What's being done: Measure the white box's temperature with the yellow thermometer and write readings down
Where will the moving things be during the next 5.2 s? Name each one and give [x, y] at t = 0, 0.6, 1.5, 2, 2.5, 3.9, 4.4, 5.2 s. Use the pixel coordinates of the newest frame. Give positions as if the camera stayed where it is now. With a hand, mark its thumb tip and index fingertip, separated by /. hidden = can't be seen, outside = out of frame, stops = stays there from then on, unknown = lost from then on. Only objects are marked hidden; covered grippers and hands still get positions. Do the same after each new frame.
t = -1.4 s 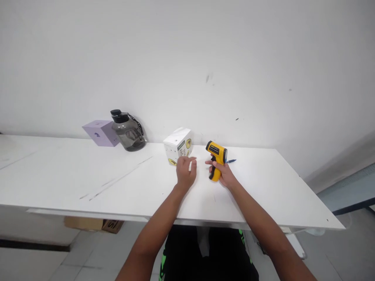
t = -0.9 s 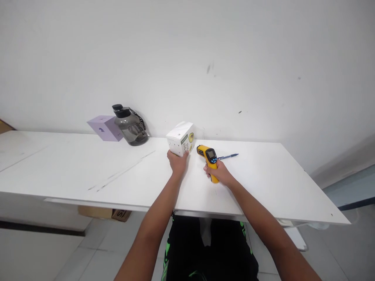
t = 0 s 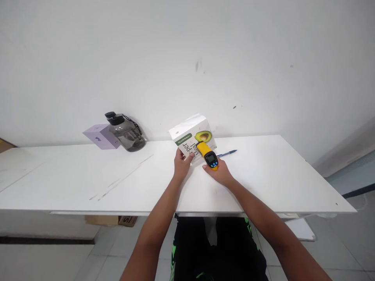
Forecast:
yellow infrared thermometer: [209, 156] [217, 150] [215, 148] [198, 163] [197, 166] [181, 164] [177, 170] [177, 170]
white box with avocado print: [193, 139] [193, 140] [190, 141] [183, 139] hidden [181, 139] stops
blue pen: [227, 153] [227, 153] [227, 153] [227, 153] [227, 153] [225, 148] [231, 160] [225, 158]
left hand: [193, 152]/[187, 146] [195, 153]/[185, 148] [193, 152]/[184, 148] [188, 150]/[178, 151] unknown
right hand: [204, 166]/[207, 163] [210, 158]/[215, 151] [211, 159]/[217, 147] [202, 174]/[201, 163] [222, 153]/[218, 147] [228, 151]/[226, 148] [228, 150]/[232, 140] [219, 161]/[220, 164]

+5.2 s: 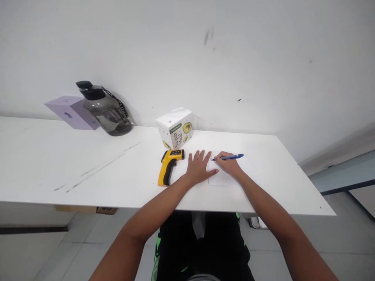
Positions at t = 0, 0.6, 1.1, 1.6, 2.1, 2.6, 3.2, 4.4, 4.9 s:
yellow infrared thermometer: [168, 164] [168, 164] [168, 164] [168, 164] [168, 164] [168, 164] [168, 164] [170, 159] [187, 158]
blue pen: [229, 158] [226, 158] [226, 158] [227, 158] [227, 158] [227, 158] [230, 154] [226, 148] [238, 162]
right hand: [215, 157]/[216, 160] [214, 158]/[215, 162] [215, 158]/[216, 162] [214, 159]/[216, 163] [215, 158]/[217, 162] [216, 158]/[217, 162] [218, 155]/[219, 158] [232, 152]/[230, 152] [210, 167]/[209, 158]

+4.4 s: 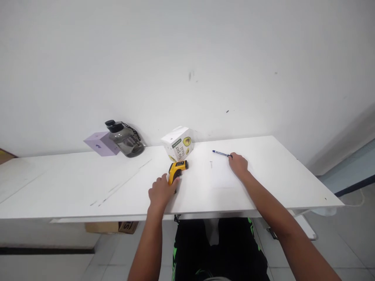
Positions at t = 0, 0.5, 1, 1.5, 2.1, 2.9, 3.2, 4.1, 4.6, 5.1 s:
yellow infrared thermometer: [176, 169] [187, 166] [213, 149] [208, 159] [203, 164] [212, 152] [211, 153] [209, 154] [194, 166] [186, 165]
white box with avocado print: [178, 144] [178, 144] [178, 144] [186, 143] [193, 139] [182, 141] [182, 143] [183, 144] [181, 143] [175, 143]
left hand: [179, 176]/[169, 175] [184, 175]/[190, 179] [186, 156]/[189, 155] [189, 156]/[177, 151] [194, 160]/[184, 148] [188, 155]/[176, 149] [187, 155]/[175, 151] stops
right hand: [231, 157]/[230, 157] [206, 171]/[206, 164] [207, 156]/[206, 147] [202, 164]/[204, 159] [201, 172]/[203, 167] [208, 160]/[217, 149] [208, 159]/[217, 146] [207, 160]/[216, 147] [202, 175]/[204, 159] [194, 172]/[195, 164]

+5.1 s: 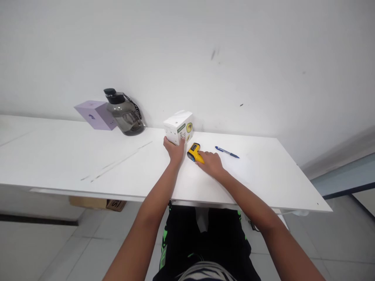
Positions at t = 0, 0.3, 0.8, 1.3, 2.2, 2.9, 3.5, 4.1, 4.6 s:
yellow infrared thermometer: [195, 153] [191, 149] [186, 147] stops
blue pen: [227, 152] [227, 152] [225, 150] [230, 146] [232, 159] stops
right hand: [197, 162]/[199, 153] [187, 158]/[191, 152] [231, 152]/[229, 152] [229, 150]/[228, 152] [220, 155]/[220, 153] [218, 158]/[220, 161] stops

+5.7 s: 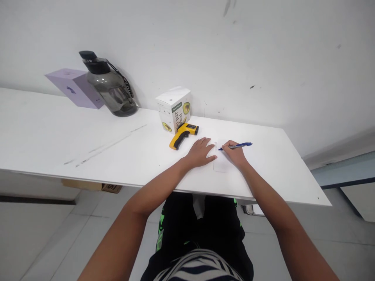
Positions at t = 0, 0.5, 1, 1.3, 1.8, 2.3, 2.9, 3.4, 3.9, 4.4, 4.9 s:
yellow infrared thermometer: [182, 133] [182, 133] [182, 133] [182, 133] [187, 129] [199, 128] [216, 135] [215, 139] [211, 140] [217, 136] [216, 136]
white box with avocado print: [175, 109] [175, 109] [175, 109] [175, 109] [175, 109] [175, 109] [175, 109] [175, 109] [189, 114] [204, 119] [199, 118]
blue pen: [236, 146] [237, 147] [240, 146] [236, 146] [240, 141] [243, 144] [249, 143] stops
left hand: [215, 156]/[214, 145] [213, 155]/[212, 143] [213, 157]/[212, 144] [211, 150]/[211, 143] [185, 132]/[180, 131] [198, 137]/[192, 134] [204, 137]/[204, 144] [181, 128]/[157, 118] [191, 133]/[178, 126] [199, 139]/[191, 126] [197, 136]/[187, 126]
right hand: [223, 146]/[224, 149] [224, 144]/[223, 146] [235, 140]/[235, 135] [239, 143]/[235, 136] [244, 142]/[246, 137] [240, 137]/[238, 134] [211, 140]/[209, 130] [208, 143]/[206, 137] [203, 145]/[205, 143] [209, 141]/[208, 140] [209, 142]/[212, 141]

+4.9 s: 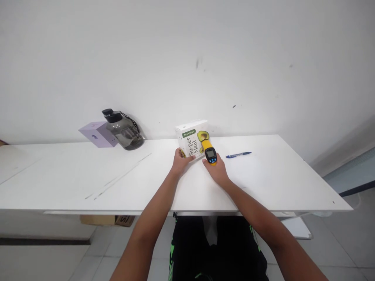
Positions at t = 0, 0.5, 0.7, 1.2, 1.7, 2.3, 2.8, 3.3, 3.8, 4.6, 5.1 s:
yellow infrared thermometer: [210, 153] [214, 149] [215, 149] [215, 149] [210, 150] [195, 158] [191, 158] stops
white box with avocado print: [193, 140] [186, 137] [185, 136] [184, 134] [182, 135] [172, 136] [175, 137] stops
blue pen: [238, 155] [238, 155] [238, 155] [238, 155] [238, 155] [238, 155] [238, 155] [233, 154] [231, 145] [233, 160] [231, 158]
left hand: [195, 156]/[185, 148] [191, 152]/[179, 147] [190, 152]/[178, 147] [190, 152]/[179, 147] [189, 152]/[177, 146] [180, 150]/[166, 147] [184, 153]/[169, 150] [187, 151]/[172, 141] [221, 182]/[224, 177] stops
right hand: [204, 159]/[208, 158] [208, 156]/[213, 156] [208, 155]/[213, 155] [209, 156]/[213, 155] [207, 160]/[213, 152] [197, 168]/[198, 158] [221, 155]/[217, 149] [240, 160]/[236, 156] [235, 151]/[232, 147] [222, 154]/[221, 148] [221, 161]/[222, 164]

